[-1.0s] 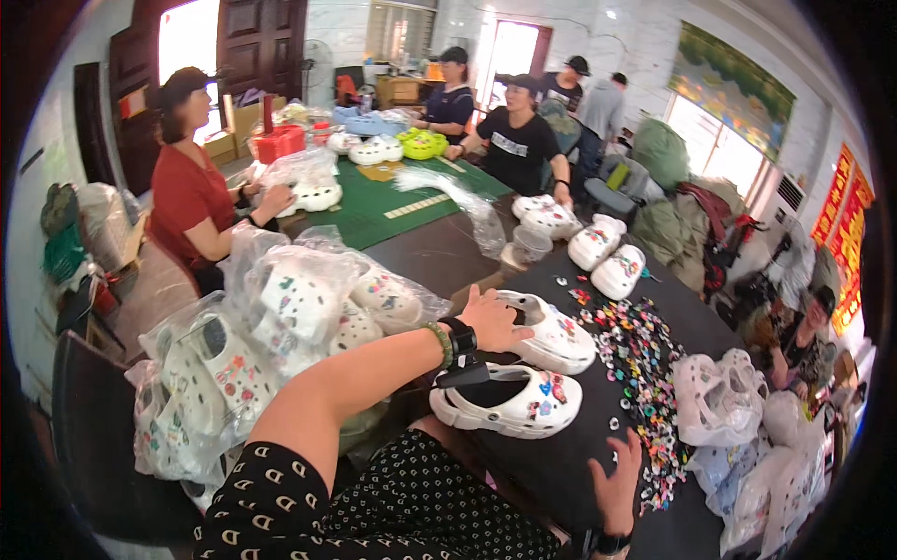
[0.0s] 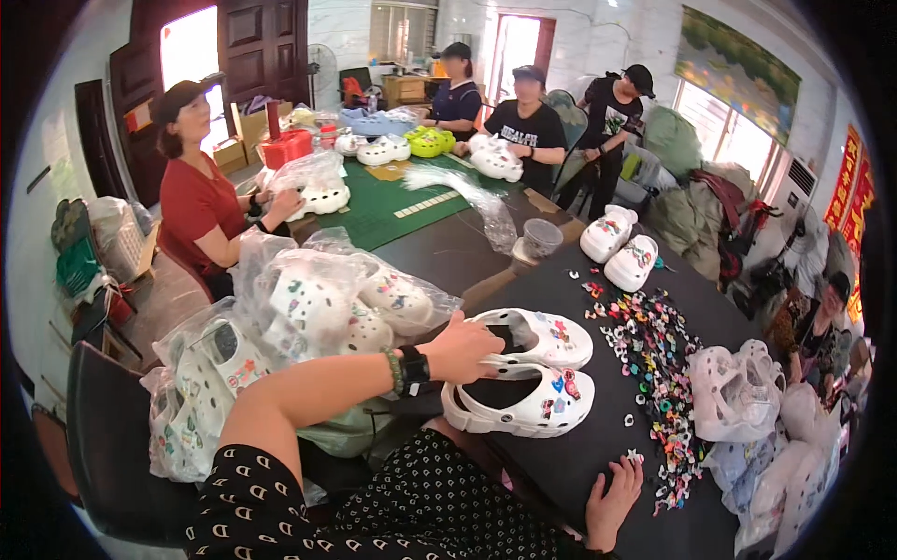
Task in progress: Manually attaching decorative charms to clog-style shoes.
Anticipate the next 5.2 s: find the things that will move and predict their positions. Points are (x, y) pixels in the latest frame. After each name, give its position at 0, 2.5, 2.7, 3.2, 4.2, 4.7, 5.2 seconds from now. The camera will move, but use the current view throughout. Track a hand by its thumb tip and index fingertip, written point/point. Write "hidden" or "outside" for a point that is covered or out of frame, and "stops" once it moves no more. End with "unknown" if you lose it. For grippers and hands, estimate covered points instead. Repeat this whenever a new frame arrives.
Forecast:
pair of white clogs with charms: (524, 368) hidden hidden hidden (430, 223) stops
white clog with cartoon charms: hidden (443, 312) (535, 316) (619, 370) hidden hidden hidden
white clog with bottle charms: hidden (380, 273) (489, 270) hidden hidden hidden hidden
clear plastic bag: (301, 291) (434, 274) (548, 285) (608, 354) (602, 416) (623, 414) (596, 364)
left hand: (493, 376)/(490, 358) (367, 136)/(359, 104) (601, 132)/(584, 124) (677, 265)/(664, 252) (533, 397)/(536, 375) (628, 413)/(639, 389) (483, 346)/(484, 332)
right hand: (603, 481)/(614, 469) (599, 478)/(608, 469) (606, 477)/(616, 466) (603, 477)/(614, 467) (537, 451)/(587, 412) (579, 460)/(627, 434) (591, 381)/(612, 365)

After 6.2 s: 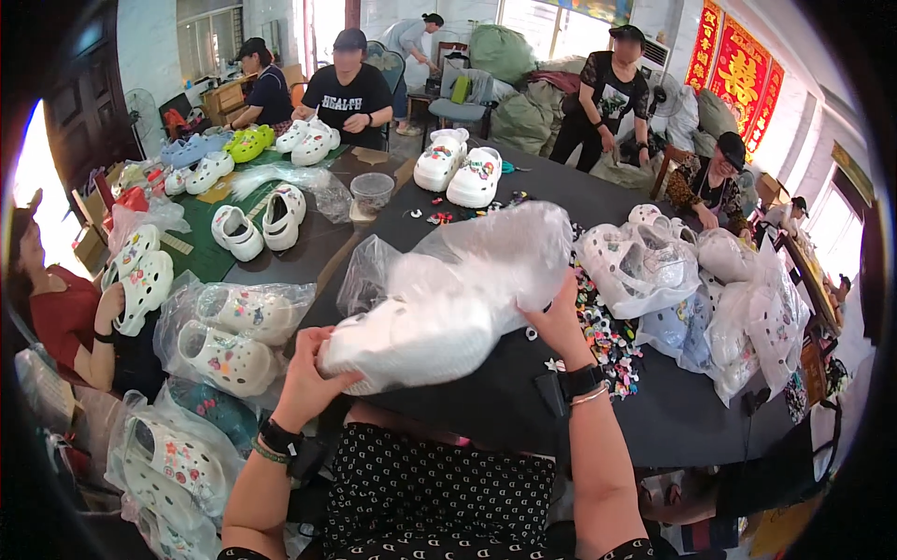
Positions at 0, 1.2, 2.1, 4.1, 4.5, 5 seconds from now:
white clog with cartoon charms: hidden (427, 381) (419, 437) (448, 168) (474, 431) (418, 422)
white clog with bottle charms: hidden hidden (479, 346) (400, 319) stops
clear plastic bag: (455, 287) (461, 310) (497, 341) (671, 367) (625, 374) (614, 393)
left hand: (359, 374)/(329, 326) (404, 328)/(394, 313) (428, 372)/(410, 367) (403, 238)/(396, 237) (411, 381)/(421, 368) (379, 356)/(370, 321)
right hand: (526, 300)/(554, 264) (538, 325)/(531, 320) (559, 335)/(559, 322) (745, 390)/(758, 372) (714, 391)/(710, 388) (696, 410)/(691, 412)

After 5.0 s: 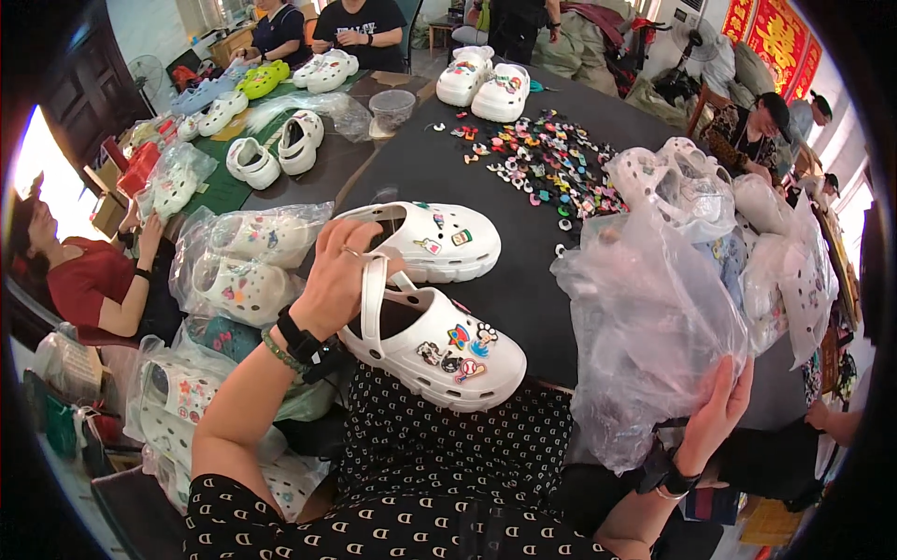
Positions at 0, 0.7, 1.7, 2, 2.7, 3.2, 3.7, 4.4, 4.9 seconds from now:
white clog with cartoon charms: (435, 344) (478, 245) (465, 269) (459, 279) stops
white clog with bottle charms: (418, 241) (428, 175) (434, 202) (436, 211) stops
clear plastic bag: (648, 329) (652, 342) (453, 256) (512, 312) (498, 447) (520, 423) (520, 382) (545, 408) (523, 327)
left hand: (396, 272)/(386, 234) (411, 208)/(425, 190) (480, 406)/(497, 340) (471, 353)/(479, 315) (486, 472)/(482, 471) (505, 436)/(535, 354) (501, 391)/(496, 326) (508, 423)/(528, 388) (483, 337)/(488, 303)
right hand: (731, 362)/(725, 363) (738, 381)/(745, 366) (501, 429)/(497, 396) (487, 451)/(480, 430) (512, 456)/(485, 405) (555, 426)/(537, 411) (538, 431)/(560, 347) (542, 382)/(556, 358) (496, 453)/(503, 320)

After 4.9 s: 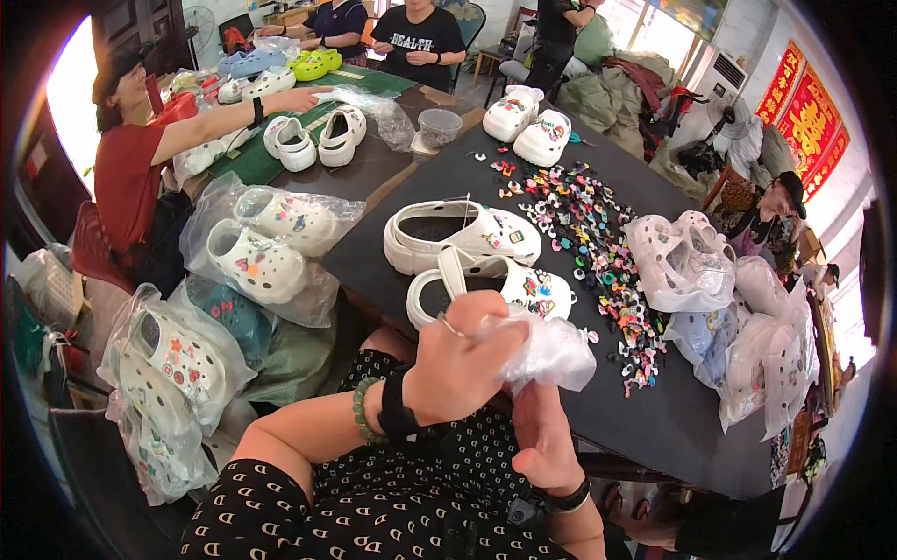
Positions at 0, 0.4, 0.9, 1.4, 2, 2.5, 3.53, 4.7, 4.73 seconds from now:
white clog with cartoon charms: (498, 291) (498, 291) (498, 291) (498, 291) (498, 291) (498, 291) (498, 291) (517, 303) (518, 303)
clear plastic bag: (544, 353) (589, 334) (640, 316) (488, 181) (417, 222) hidden hidden hidden hidden
left hand: (503, 356)/(521, 326) (538, 400)/(564, 336) (459, 236)/(473, 192) (399, 259)/(422, 233) (401, 249)/(407, 223) (396, 258)/(412, 229) (403, 256)/(413, 232) (522, 284)/(526, 295) (521, 292)/(522, 299)
right hand: (504, 460)/(522, 345) (556, 366)/(562, 336) (623, 337)/(654, 305) (516, 210)/(524, 189) (444, 221)/(430, 187) (437, 211)/(445, 200) (468, 227)/(469, 212) (520, 339)/(550, 303) (518, 337)/(548, 301)

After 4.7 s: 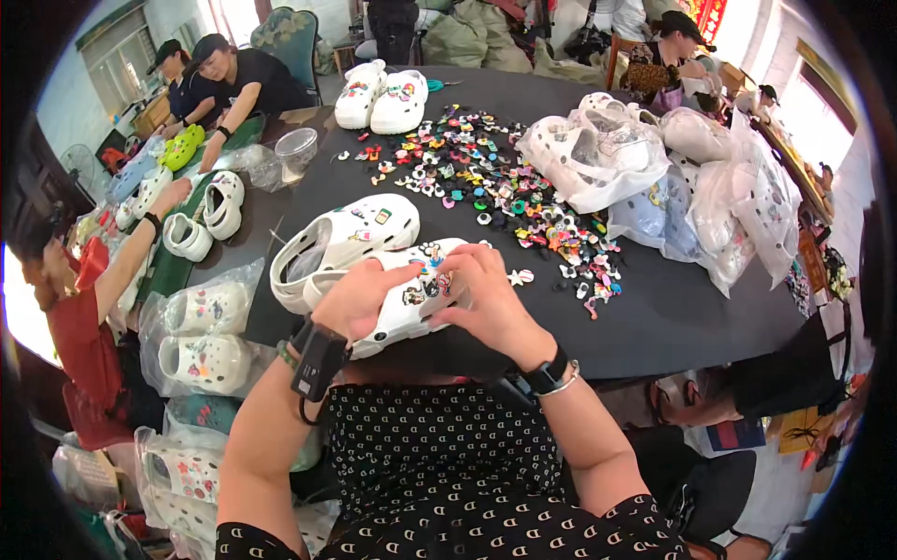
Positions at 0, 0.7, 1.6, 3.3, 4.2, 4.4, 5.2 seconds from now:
left hand: (414, 277)/(424, 281) (390, 275)/(397, 256) (410, 275)/(416, 260) (420, 294)/(440, 268) (420, 292)/(437, 265) (419, 292)/(434, 265) (407, 301)/(418, 266)
right hand: (436, 321)/(445, 273) (407, 317)/(423, 277) (425, 298)/(433, 278) (450, 287)/(456, 270) (445, 276)/(451, 264) (446, 277)/(450, 267) (435, 294)/(437, 273)

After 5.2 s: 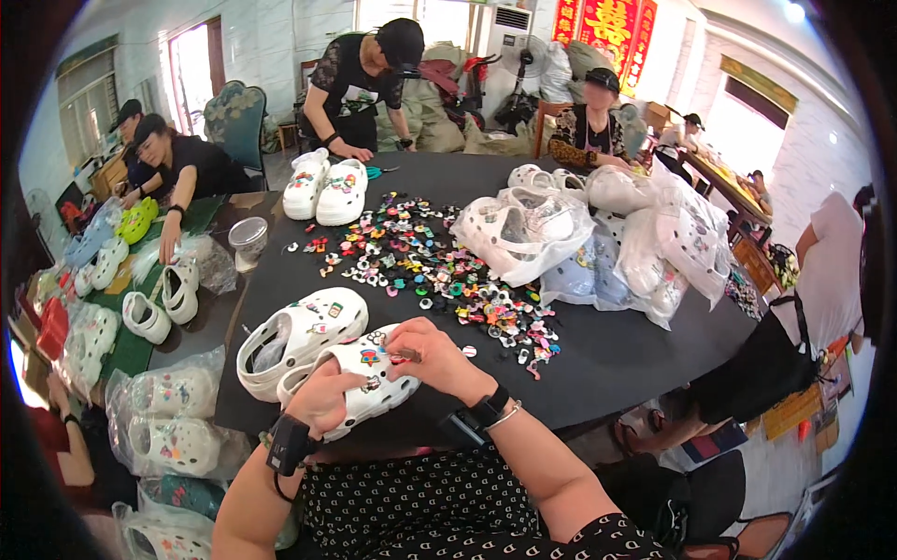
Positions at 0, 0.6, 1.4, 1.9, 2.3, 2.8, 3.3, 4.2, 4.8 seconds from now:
white clog with cartoon charms: (357, 381) (362, 383) (360, 381) (319, 383) (323, 385) (319, 391) stops
small pink and red charm: (408, 354) (439, 353) (478, 350) stops
left hand: (366, 383)/(373, 350) (364, 379)/(369, 350) (364, 371)/(363, 359) (309, 376)/(296, 371) (282, 365)/(276, 359) (331, 360)/(336, 352) (333, 365)/(321, 361) (330, 365)/(332, 355) (331, 369)/(334, 353)
right hand: (391, 374)/(391, 355) (391, 350)/(390, 342) (413, 397)/(422, 352) (375, 412)/(377, 368) (381, 407)/(383, 369) (349, 387)/(352, 349) (345, 379)/(349, 346) (343, 356)/(348, 351) (348, 376)/(346, 345)

